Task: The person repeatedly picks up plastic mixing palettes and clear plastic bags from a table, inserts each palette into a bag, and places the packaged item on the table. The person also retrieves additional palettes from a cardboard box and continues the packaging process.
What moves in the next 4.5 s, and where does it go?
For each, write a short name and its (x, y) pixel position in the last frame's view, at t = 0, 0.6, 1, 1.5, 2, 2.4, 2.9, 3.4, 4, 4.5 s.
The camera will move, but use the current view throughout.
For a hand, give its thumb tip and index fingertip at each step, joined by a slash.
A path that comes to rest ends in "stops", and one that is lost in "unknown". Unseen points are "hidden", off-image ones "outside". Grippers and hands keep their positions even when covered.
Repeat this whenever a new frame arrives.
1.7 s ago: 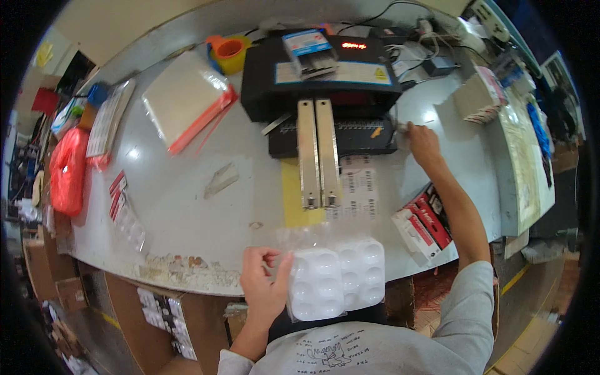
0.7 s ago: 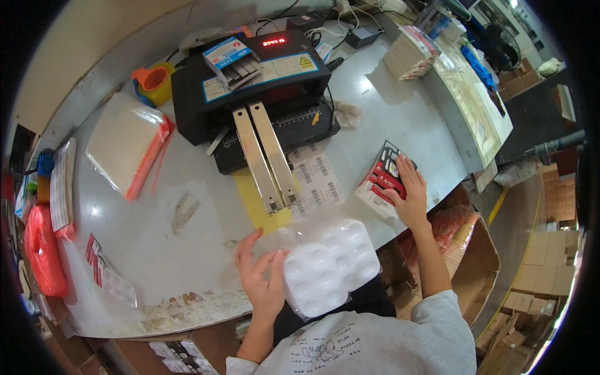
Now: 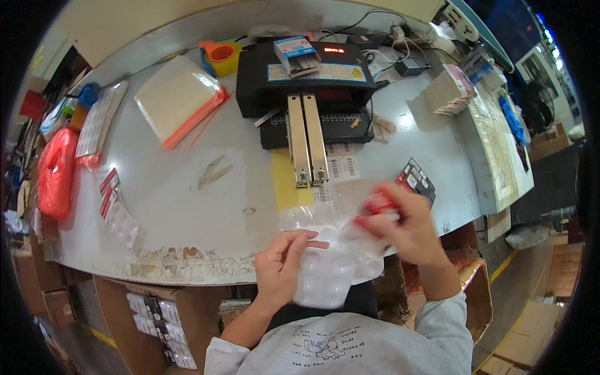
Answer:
white palette in clear bag: (325, 272) (317, 267) (322, 267) (314, 268) (312, 268) (306, 253) (308, 235) (247, 234) (210, 214) (210, 214)
red and white header card: (377, 212) (330, 220) (335, 224) (316, 219) (309, 213) (304, 196) (298, 176) (227, 184) (178, 212) (178, 212)
white palette in clear bag: hidden hidden hidden hidden hidden hidden (326, 282) (326, 282) (321, 271) (324, 275)
red and white header card: hidden hidden hidden hidden hidden hidden (403, 193) (403, 193) (383, 201) (338, 224)
left hand: (303, 241)/(312, 238) (303, 239)/(302, 242) (311, 242)/(310, 241) (284, 236)/(289, 242) (278, 234)/(287, 235) (278, 209)/(281, 222) (278, 197)/(278, 211) (220, 209)/(216, 211) (302, 247)/(302, 245) (312, 245)/(311, 246)
right hand: (366, 222)/(367, 199) (323, 226)/(329, 214) (324, 212)/(340, 210) (364, 175)/(350, 186) (346, 231)/(342, 240) (334, 208)/(336, 219) (332, 191)/(331, 202) (397, 193)/(418, 163) (374, 219)/(376, 190) (334, 237)/(338, 222)

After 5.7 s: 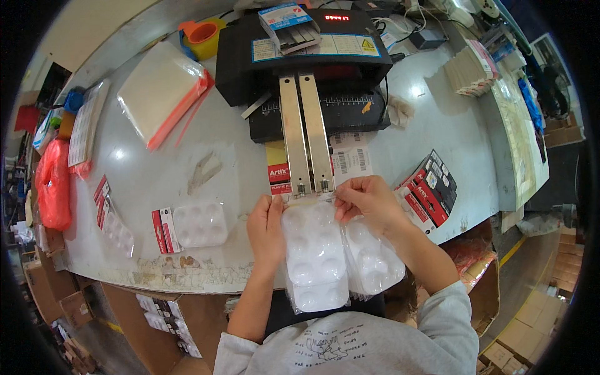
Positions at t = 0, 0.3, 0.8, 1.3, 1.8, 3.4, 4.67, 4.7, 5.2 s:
white palette in clear bag: (313, 244) (312, 245) (215, 235) stops
red and white header card: (296, 180) (298, 181) (177, 208) stops
white palette in clear bag: (321, 297) (321, 297) (327, 277) (329, 293) (321, 290) (195, 278) stops
red and white header card: hidden (423, 202) (420, 197) (354, 241) (332, 236) (168, 250) stops
white palette in clear bag: hidden hidden hidden hidden hidden (321, 270) (311, 292) (310, 289) (312, 241)
red and white header card: hidden hidden hidden hidden hidden (419, 198) (309, 229) (308, 226) (296, 177)
left hand: (278, 197)/(283, 209) (273, 201)/(277, 210) (349, 238)/(340, 233) (315, 262)/(321, 260) (291, 255)/(294, 252) (293, 249)/(279, 246) (276, 245)/(284, 252) (275, 242)/(283, 250) (274, 197)/(280, 211)
right hand: (338, 189)/(336, 199) (342, 190)/(339, 188) (410, 208)/(436, 176) (341, 251)/(348, 230) (353, 247)/(359, 231) (417, 190)/(440, 165) (351, 247)/(349, 254) (349, 245)/(348, 253) (333, 191)/(330, 196)

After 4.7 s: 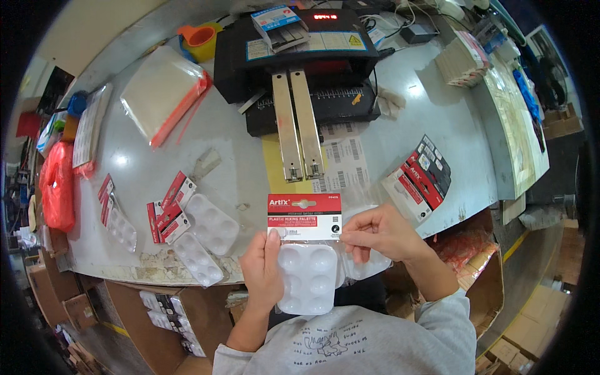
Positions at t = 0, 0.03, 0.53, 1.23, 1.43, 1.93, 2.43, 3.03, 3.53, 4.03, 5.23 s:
white palette in clear bag: (307, 278) (306, 275) (308, 229) (212, 232) (212, 232) (212, 232) (212, 232) (212, 232) (212, 232) hidden hidden
red and white header card: (305, 217) (303, 214) (291, 168) (186, 193) (186, 193) (186, 193) (186, 193) (186, 193) (186, 193) hidden hidden
white palette in clear bag: hidden hidden (315, 280) (313, 260) (328, 280) (313, 277) (307, 248) (306, 229) (309, 227) (213, 230) (213, 230)
red and white header card: hidden hidden (417, 185) (418, 183) (352, 223) (320, 221) (297, 189) (292, 166) (293, 166) (189, 189) (189, 189)
white palette in clear bag: hidden hidden hidden hidden hidden hidden hidden (315, 279) (315, 279) (315, 279) (331, 281)
red and white header card: hidden hidden hidden hidden hidden hidden hidden hidden (417, 185) (411, 179) (341, 236)
left hand: (272, 231)/(280, 239) (271, 228)/(280, 237) (271, 188)/(277, 201) (283, 233)/(279, 232) (306, 250)/(309, 248) (286, 239)/(290, 244) (271, 203)/(274, 216) (268, 184)/(272, 199) (269, 181)/(275, 195) (237, 225)/(222, 219) (317, 253)/(315, 251)
right hand: (345, 232)/(344, 240) (344, 230)/(343, 239) (327, 179)/(325, 185) (413, 188)/(426, 161) (349, 246)/(352, 211) (342, 221)/(349, 202) (332, 201)/(332, 210) (331, 178)/(327, 186) (329, 174)/(325, 182) (399, 183)/(430, 150) (332, 251)/(339, 229)

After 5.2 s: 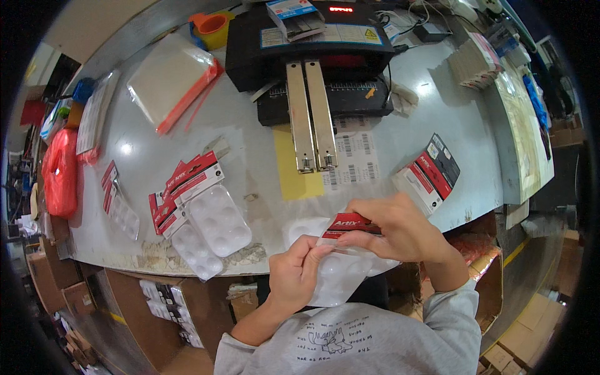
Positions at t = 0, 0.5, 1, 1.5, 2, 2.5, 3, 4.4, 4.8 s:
white palette in clear bag: (337, 277) (318, 267) (316, 221) (216, 228) stops
red and white header card: (352, 231) (317, 210) (303, 157) (198, 178) stops
white palette in clear bag: hidden hidden (317, 273) (314, 248) (337, 267) (332, 271) (316, 263) (237, 217) (250, 214)
red and white header card: hidden hidden (426, 179) (420, 177) (423, 171) (360, 214) (323, 208) (210, 178) (242, 164)
left hand: (326, 247)/(324, 245) (282, 227)/(290, 235) (280, 178)/(284, 190) (347, 219)/(335, 211) (317, 228)/(319, 224) (322, 240)/(329, 234) (286, 227)/(291, 228) (300, 223)/(283, 220) (288, 229)/(280, 231)
right hand: (341, 245)/(349, 223) (356, 224)/(355, 234) (340, 170)/(335, 176) (407, 190)/(441, 152) (414, 181)/(444, 145) (354, 230)/(360, 208) (358, 216)/(360, 209) (418, 180)/(443, 151) (414, 185)/(426, 157)

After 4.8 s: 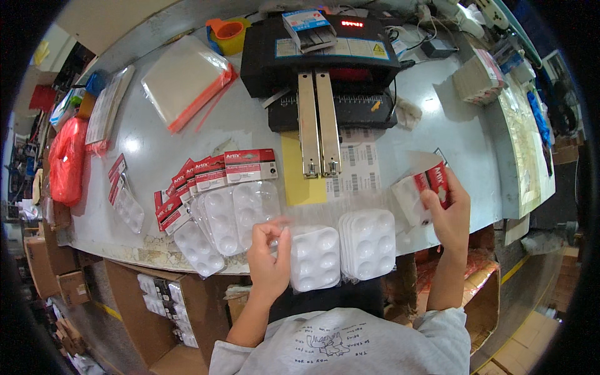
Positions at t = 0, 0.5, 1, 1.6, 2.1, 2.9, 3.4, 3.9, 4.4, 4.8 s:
white palette in clear bag: (198, 250) (198, 250) (198, 250) (198, 250) (181, 248) (175, 267) hidden hidden hidden hidden
red and white header card: (173, 216) (173, 216) (173, 216) (173, 216) (158, 229) (152, 269) hidden hidden hidden hidden
white palette in clear bag: (314, 258) (328, 273) (317, 266) (318, 225) (219, 217) hidden hidden hidden hidden hidden
red and white header card: (424, 190) (341, 229) (320, 209) (307, 163) (213, 174) hidden hidden hidden hidden hidden
white palette in clear bag: hidden hidden hidden (311, 263) (311, 263) (311, 263) (311, 263) (316, 256) (329, 265) (321, 257)
red and white header card: hidden hidden hidden (423, 191) (422, 187) (429, 185) (425, 183) (423, 186) (346, 222) (332, 212)
left hand: (290, 231)/(283, 232) (310, 243)/(310, 243) (286, 227)/(291, 234) (281, 183)/(284, 191) (240, 228)/(236, 199) (178, 268)/(159, 288) (155, 229)/(149, 225) (295, 231)/(282, 229) (317, 239)/(320, 238) (298, 229)/(301, 233)
right hand: (413, 194)/(426, 168) (336, 233)/(341, 221) (357, 228)/(354, 235) (348, 177)/(343, 181) (415, 190)/(445, 162) (427, 178)/(446, 153) (422, 183)/(443, 157) (423, 183)/(442, 164) (340, 224)/(346, 212) (357, 209)/(367, 196)

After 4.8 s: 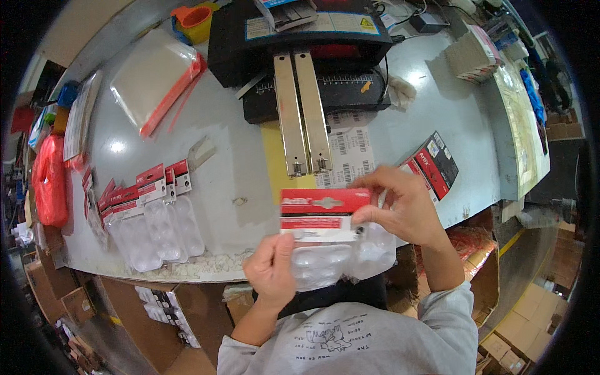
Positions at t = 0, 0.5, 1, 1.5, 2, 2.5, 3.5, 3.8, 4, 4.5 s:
white palette in clear bag: (317, 266) (315, 247) (308, 225) (308, 223) (200, 227) stops
red and white header card: (324, 214) (300, 184) (291, 159) (292, 159) (189, 178) stops
white palette in clear bag: hidden hidden (311, 277) (311, 277) (304, 258) (331, 277) (323, 273) (315, 268) (313, 267) (309, 223)
red and white header card: hidden hidden hidden (424, 181) (419, 170) (359, 216) (324, 219) (307, 211) (301, 206) (292, 159)
left hand: (289, 234)/(292, 237) (271, 200)/(279, 214) (268, 181)/(273, 197) (267, 183)/(273, 194) (351, 218)/(337, 217) (316, 242)/(321, 240) (289, 238)/(294, 246) (275, 233)/(284, 245) (270, 220)/(280, 230) (270, 184)/(277, 198)
right hand: (352, 210)/(363, 192) (342, 193)/(338, 208) (336, 174)/(331, 182) (336, 174)/(330, 182) (411, 181)/(441, 149) (357, 231)/(357, 203) (362, 193)/(360, 189) (354, 232)/(350, 238) (342, 221)/(342, 230) (338, 173)/(336, 181)

